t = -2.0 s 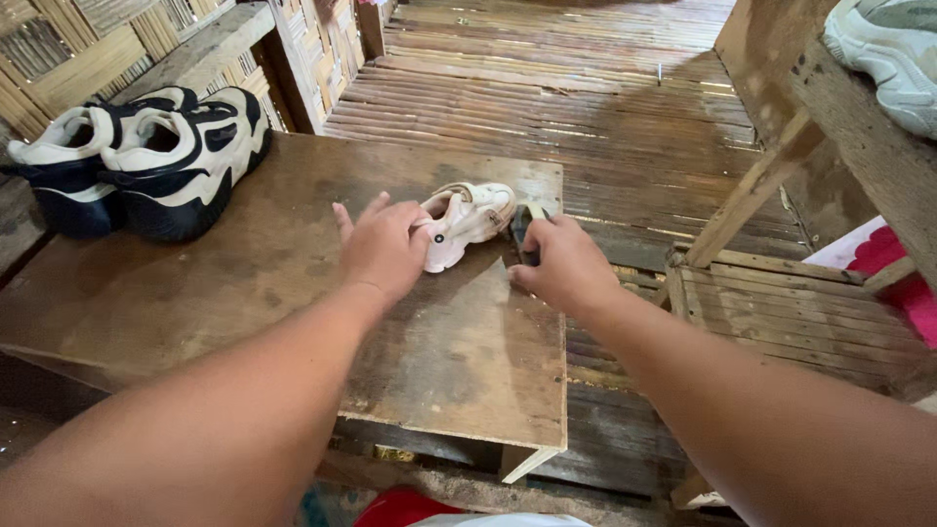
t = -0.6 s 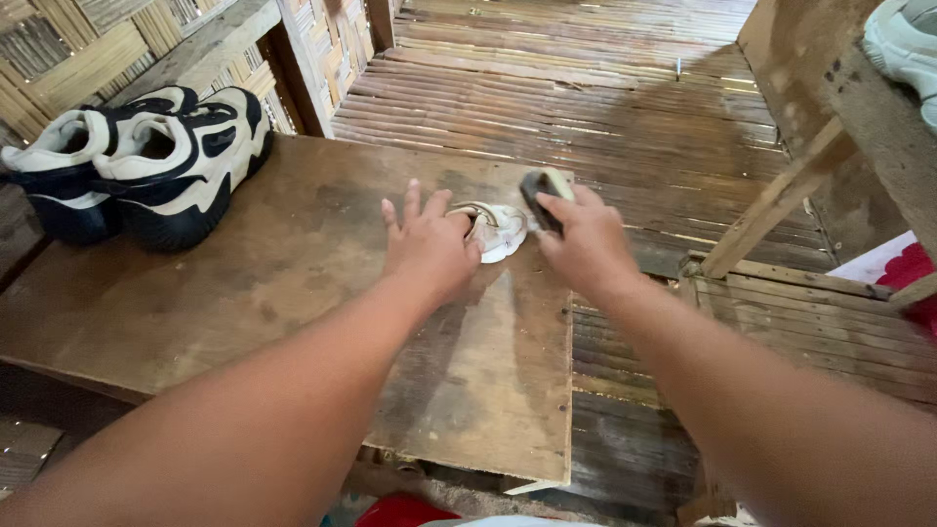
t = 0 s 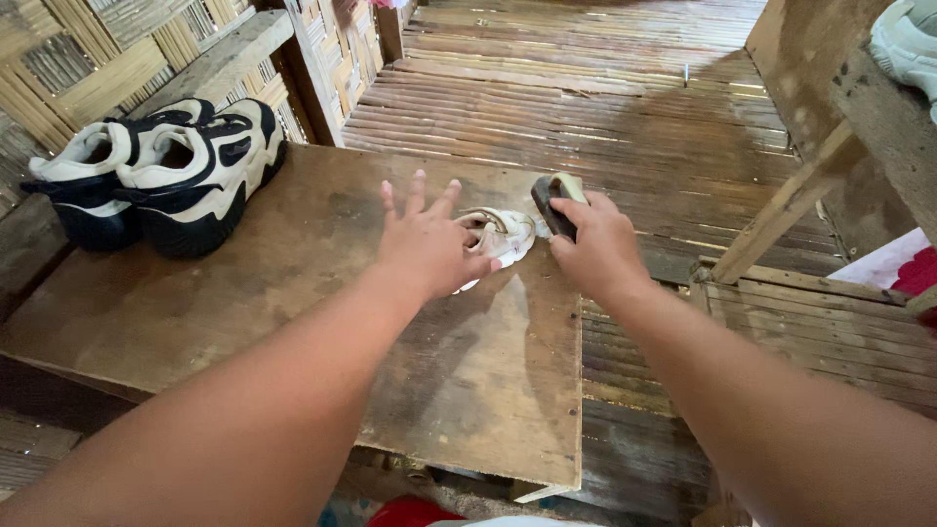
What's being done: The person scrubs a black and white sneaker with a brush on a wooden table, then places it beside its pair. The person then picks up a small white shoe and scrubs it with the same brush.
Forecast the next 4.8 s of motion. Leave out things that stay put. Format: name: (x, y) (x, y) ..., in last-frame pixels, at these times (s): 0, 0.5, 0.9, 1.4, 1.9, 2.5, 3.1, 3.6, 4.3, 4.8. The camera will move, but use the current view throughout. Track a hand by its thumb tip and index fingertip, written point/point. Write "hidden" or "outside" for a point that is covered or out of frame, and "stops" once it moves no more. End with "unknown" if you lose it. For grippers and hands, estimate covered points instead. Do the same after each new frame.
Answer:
small white shoe: (493, 239) (492, 225) (497, 233) (498, 252) (501, 248) (504, 249) (505, 248) (504, 249) (527, 265) (548, 222)
dark scrub brush with cream handle: (558, 206) (548, 219) (580, 212) (538, 209) (555, 220) (585, 226) (579, 223) (578, 234) (593, 199) (610, 142)
left hand: (499, 268)/(476, 241) (489, 306)/(485, 220) (497, 309)/(499, 289) (481, 251)/(474, 216) (481, 257)/(472, 217) (484, 257)/(473, 220) (485, 266)/(460, 201) (480, 259)/(493, 222) (551, 224)/(543, 215) (569, 189)/(560, 154)
right hand: (557, 241)/(555, 201) (549, 245)/(548, 208) (576, 231)/(583, 198) (536, 251)/(533, 208) (549, 256)/(551, 212) (578, 256)/(580, 217) (570, 257)/(564, 215) (582, 269)/(577, 228) (597, 235)/(603, 187) (605, 194)/(615, 137)

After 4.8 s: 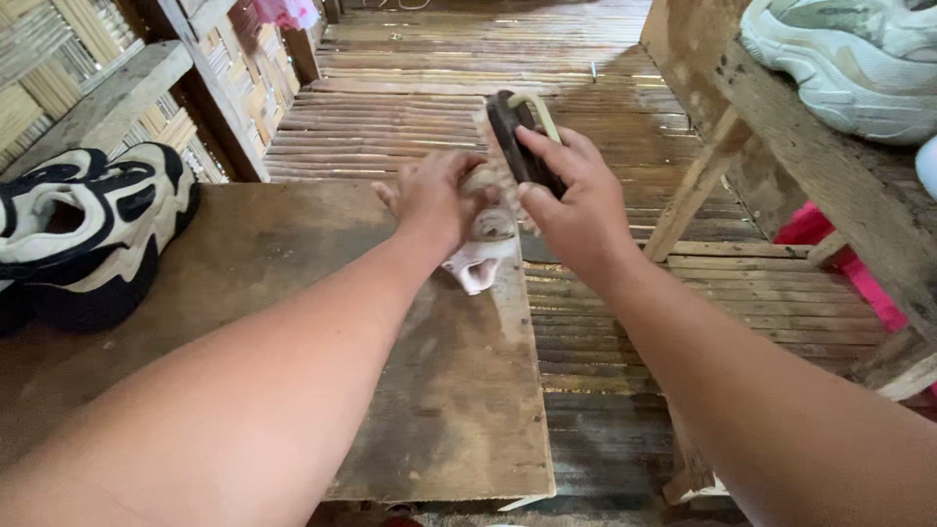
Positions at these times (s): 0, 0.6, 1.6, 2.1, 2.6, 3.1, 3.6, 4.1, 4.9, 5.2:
small white shoe: (482, 230) (435, 228) (390, 265) (408, 264) (407, 262) (406, 270) (409, 261) (415, 259) (414, 256) (469, 221)
dark scrub brush with cream handle: (523, 146) (489, 179) (425, 231) (448, 234) (440, 249) (427, 260) (425, 222) (445, 215) (500, 193) (527, 228)
left hand: (495, 196)/(481, 162) (404, 199)/(419, 160) (350, 269)/(348, 245) (350, 300)/(366, 230) (358, 294)/(367, 229) (363, 301)/(367, 235) (367, 316)/(390, 238) (363, 292)/(387, 247) (461, 271)/(436, 214) (488, 239)/(453, 176)
right hand: (528, 197)/(527, 141) (490, 209)/(484, 156) (435, 274)/(420, 225) (460, 272)/(450, 230) (464, 292)/(438, 251) (446, 304)/(418, 262) (442, 257)/(430, 214) (456, 245)/(443, 207) (501, 227)/(496, 173) (528, 252)/(516, 202)

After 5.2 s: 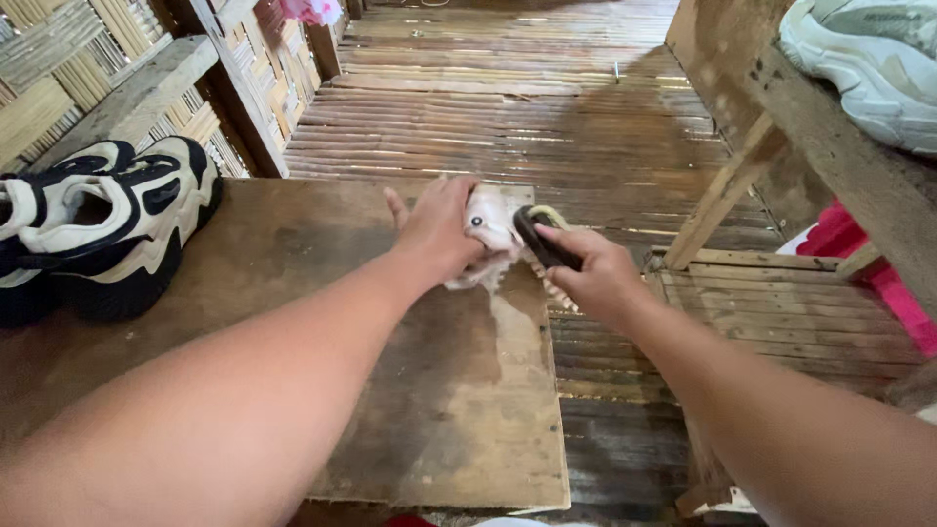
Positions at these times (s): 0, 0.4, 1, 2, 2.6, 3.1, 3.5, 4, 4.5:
small white shoe: (488, 234) (505, 229) (473, 232) (434, 262) (453, 253) (453, 259) (459, 262) (456, 255) (467, 267)
dark scrub brush with cream handle: (546, 244) (562, 211) (532, 222) (480, 242) (483, 205) (516, 242) (516, 245) (508, 248) (505, 252)
left hand: (506, 253)/(474, 188) (512, 244)/(498, 181) (507, 258)/(447, 171) (431, 294)/(392, 217) (451, 282)/(415, 171) (440, 291)/(411, 193) (446, 293)/(417, 196) (442, 288)/(429, 210) (451, 302)/(444, 234)
right hand: (547, 269)/(537, 217) (564, 248)/(557, 192) (530, 242)/(523, 186) (497, 285)/(474, 233) (486, 258)/(475, 195) (515, 278)/(510, 231) (515, 274)/(512, 227) (509, 289)/(501, 238) (509, 280)/(502, 234)

